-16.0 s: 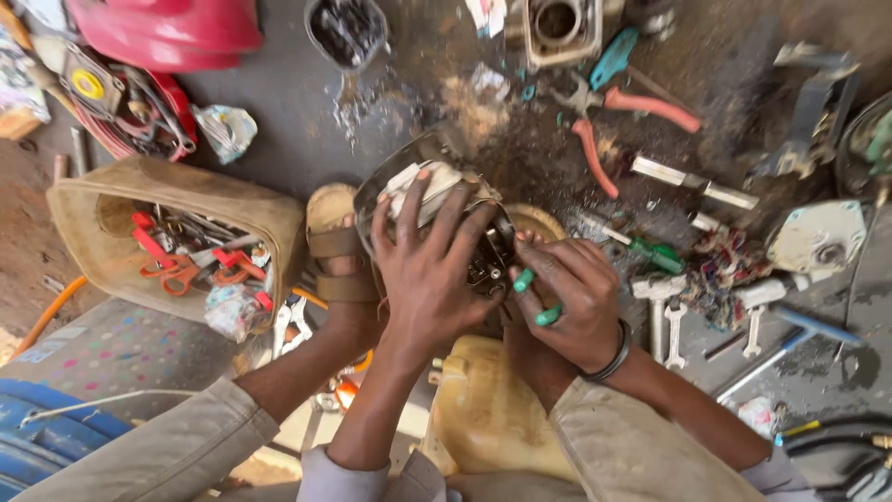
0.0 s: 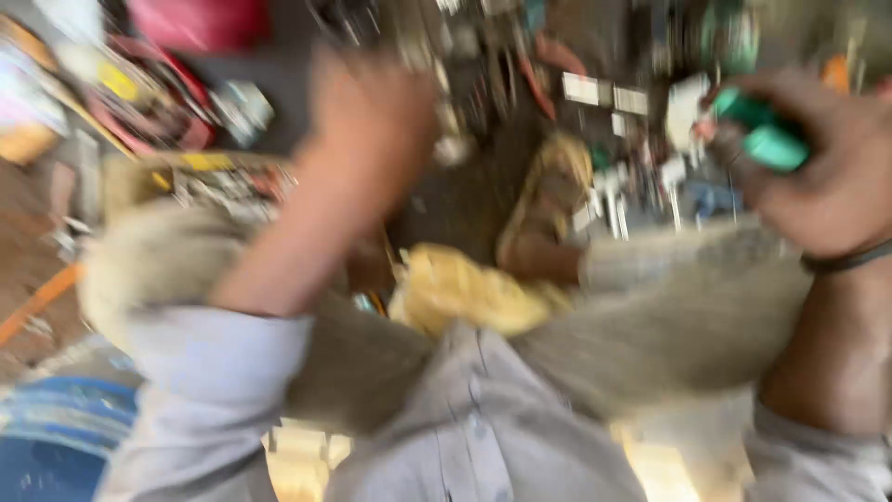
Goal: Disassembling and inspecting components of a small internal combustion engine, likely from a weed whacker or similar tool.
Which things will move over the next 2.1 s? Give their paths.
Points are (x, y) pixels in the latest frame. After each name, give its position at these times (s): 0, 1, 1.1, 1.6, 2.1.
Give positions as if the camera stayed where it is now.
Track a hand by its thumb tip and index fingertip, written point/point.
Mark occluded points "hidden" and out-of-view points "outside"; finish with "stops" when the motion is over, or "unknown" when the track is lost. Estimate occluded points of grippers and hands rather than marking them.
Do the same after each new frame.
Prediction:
small engine block: (439, 98) (403, 86) (399, 95) (395, 111) (406, 145)
green-handled pliers: (757, 128) (701, 87) (691, 86) (661, 138) (535, 169)
left hand: (417, 121)/(416, 102) (442, 162)/(439, 116) (443, 158)/(439, 116) (459, 185)/(453, 138) (472, 216)/(472, 199)
right hand: (723, 118)/(731, 101) (660, 105)/(673, 61) (656, 106)/(663, 66) (624, 152)/(634, 118) (546, 197)/(558, 139)

